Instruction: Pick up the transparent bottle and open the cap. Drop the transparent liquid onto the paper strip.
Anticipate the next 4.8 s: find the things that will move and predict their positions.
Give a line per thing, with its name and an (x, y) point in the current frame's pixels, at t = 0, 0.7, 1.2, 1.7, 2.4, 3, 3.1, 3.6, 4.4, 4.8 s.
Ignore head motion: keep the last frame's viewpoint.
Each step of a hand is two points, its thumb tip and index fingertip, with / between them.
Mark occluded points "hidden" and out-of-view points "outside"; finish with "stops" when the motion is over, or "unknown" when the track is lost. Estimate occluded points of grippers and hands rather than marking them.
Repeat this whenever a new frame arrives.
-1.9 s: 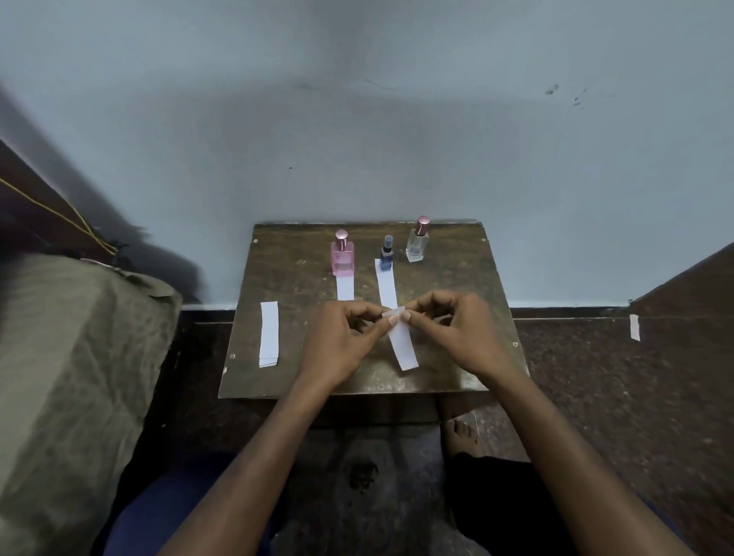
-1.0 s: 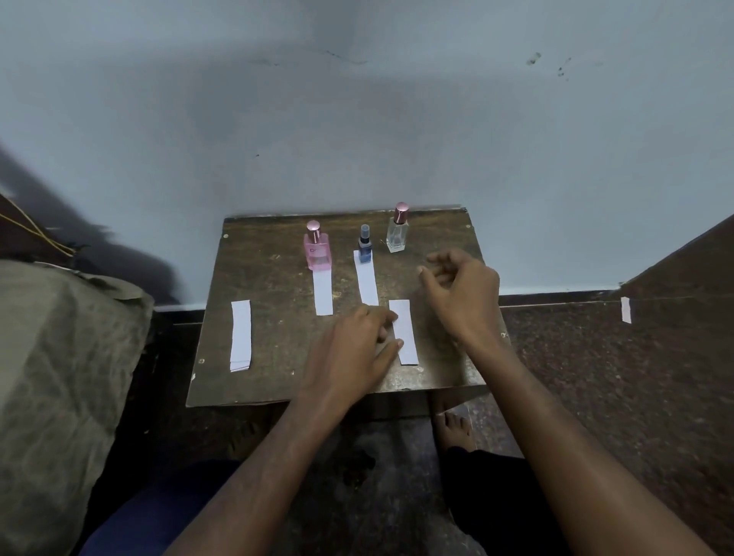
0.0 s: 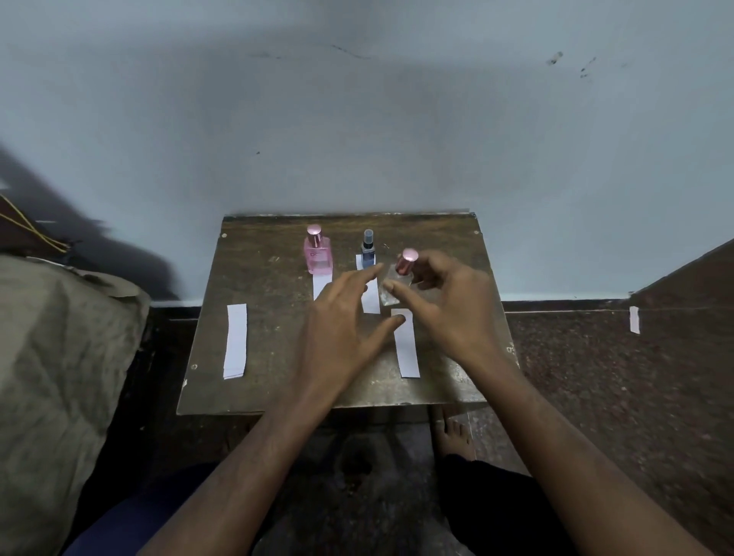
white paper strip: (406, 344) (406, 344) (406, 344) (406, 344) (406, 344) (406, 344) (403, 353) (357, 356) hidden hidden
clear glass perfume bottle: (396, 285) (392, 296) (397, 296) (409, 300) (480, 277) (470, 275) (471, 283) (567, 457) hidden hidden
metallic pink bottle cap: (407, 260) (448, 242) (457, 259) hidden hidden hidden hidden hidden hidden hidden
left hand: (400, 315)/(381, 269) (399, 307)/(386, 281) (403, 306)/(392, 282) (412, 308)/(403, 288) (385, 270)/(386, 271) (399, 318)/(395, 308) (398, 321)/(392, 317) (299, 355)/(302, 342) unknown
right hand: (391, 286)/(404, 266) (437, 250)/(452, 245) (442, 264)/(452, 259) (430, 261)/(428, 245) (468, 237)/(438, 245) (451, 252)/(457, 230) (450, 260)/(462, 234) (563, 401)/(541, 350) unknown

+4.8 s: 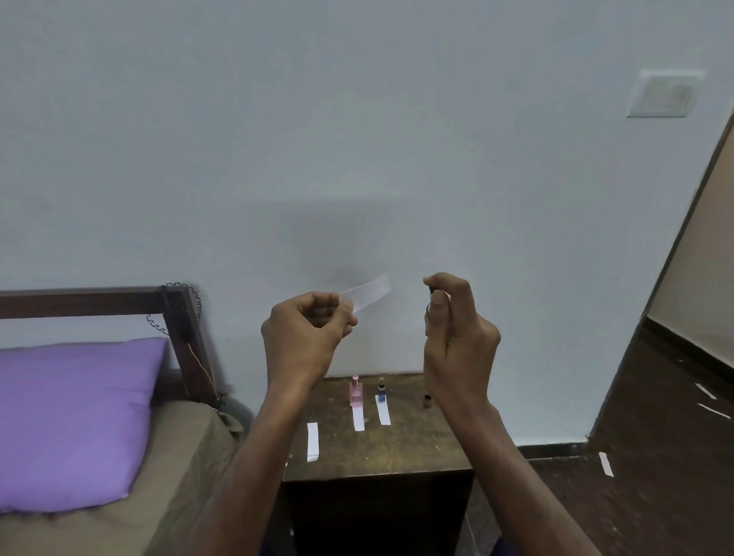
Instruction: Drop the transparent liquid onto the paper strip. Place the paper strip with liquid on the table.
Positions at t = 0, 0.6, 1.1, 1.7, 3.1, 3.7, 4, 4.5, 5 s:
white paper strip: (364, 295) (373, 296) (375, 301) (376, 374) (368, 402) (375, 405) (379, 411) (364, 378) (359, 402)
clear glass perfume bottle: (432, 315) (466, 313) (465, 323) (467, 349) (405, 389) stops
metallic pink bottle cap: (427, 401) (427, 401) (427, 401) (427, 401) (427, 401) (427, 401) (427, 401) (426, 378) (405, 368)
left hand: (348, 300)/(343, 302) (353, 301)/(348, 303) (355, 307)/(351, 308) (356, 382)/(355, 380) (364, 415)/(359, 417) (372, 414)/(369, 419) (368, 418)/(368, 418) (359, 401)/(359, 401) (356, 415)/(355, 418)
right hand: (446, 290)/(433, 281) (479, 294)/(466, 282) (477, 303)/(465, 291) (451, 330)/(463, 323) (403, 389)/(406, 379) (401, 388)/(405, 377) (415, 400)/(416, 385) (424, 377)/(427, 373) (402, 368)/(405, 365)

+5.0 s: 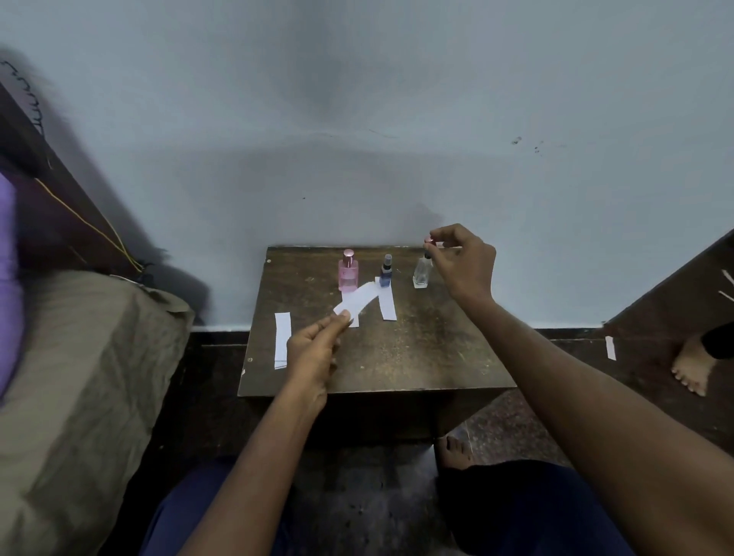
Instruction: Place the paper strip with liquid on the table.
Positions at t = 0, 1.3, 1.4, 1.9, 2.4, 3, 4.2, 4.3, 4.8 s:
white paper strip: (358, 300) (367, 309) (384, 322) (394, 327) (419, 290) (419, 338) (410, 320) (400, 325) (422, 305)
left hand: (350, 315)/(348, 318) (365, 326)/(357, 300) (374, 334)/(380, 320) (367, 336)/(369, 342) (365, 370)/(353, 376) (371, 356)/(333, 319) (368, 307)/(386, 309) (376, 307)/(397, 308) (369, 302)/(394, 313)
right hand: (428, 244)/(432, 240) (372, 313)/(376, 318) (387, 306)/(389, 304) (421, 321)/(428, 321) (449, 294)/(450, 292) (429, 333)/(435, 334) (425, 311)/(426, 311) (423, 313)/(422, 313) (447, 295)/(446, 295)

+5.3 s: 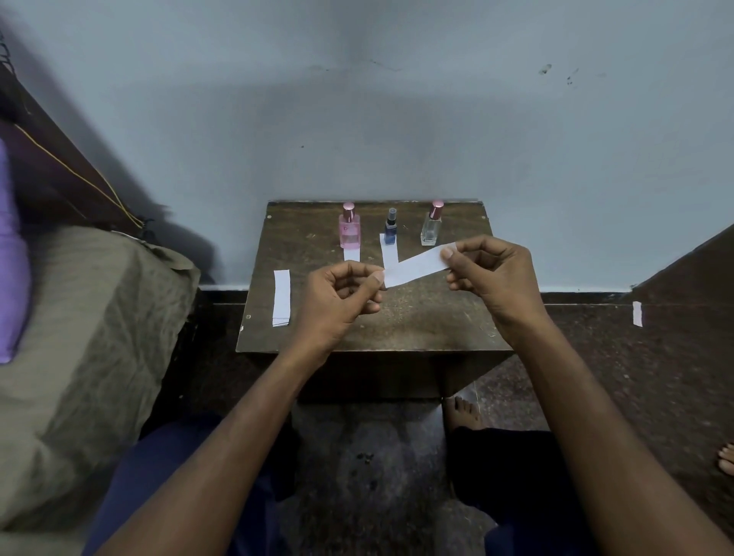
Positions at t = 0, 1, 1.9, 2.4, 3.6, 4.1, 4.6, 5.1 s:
white paper strip: (416, 266) (422, 226) (431, 321) (433, 308) (429, 265) (429, 249) stops
clear glass perfume bottle: (430, 230) (430, 230) (430, 230) (430, 230) (432, 219) (436, 215) (429, 225) (429, 231)
left hand: (379, 278)/(381, 277) (375, 321)/(330, 276) (365, 312)/(334, 275) (403, 302)/(406, 289) (425, 266)/(420, 245) (426, 248)/(421, 235) (430, 258)/(423, 243) (412, 256)/(407, 244)
right hand: (448, 255)/(447, 254) (427, 260)/(431, 257) (447, 302)/(452, 301) (437, 286)/(433, 274) (422, 225)/(434, 214) (428, 221)/(443, 208) (422, 231)/(435, 208) (441, 246)/(458, 215)

